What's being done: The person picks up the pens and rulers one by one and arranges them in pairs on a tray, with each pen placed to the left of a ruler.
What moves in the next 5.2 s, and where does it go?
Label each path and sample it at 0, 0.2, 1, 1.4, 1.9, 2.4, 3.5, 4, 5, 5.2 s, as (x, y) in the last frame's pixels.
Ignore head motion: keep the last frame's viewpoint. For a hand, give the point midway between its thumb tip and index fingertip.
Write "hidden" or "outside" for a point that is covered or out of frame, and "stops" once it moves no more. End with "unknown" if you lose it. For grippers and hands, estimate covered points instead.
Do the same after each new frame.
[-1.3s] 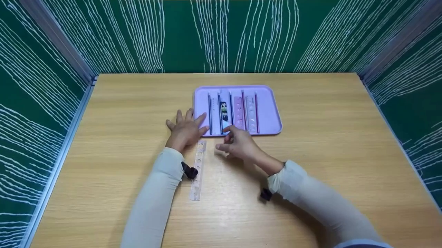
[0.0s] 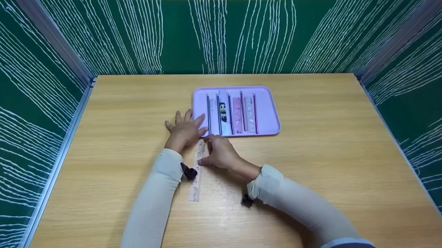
clear patterned plastic ruler: (198, 171) (199, 171) (208, 174) (217, 173) (228, 166) (239, 159) (262, 138) (266, 129) (263, 119) (263, 116)
right hand: (210, 151) (211, 152) (221, 154) (229, 151) (239, 146) (249, 139) (272, 119) (276, 113) (274, 101) (274, 99)

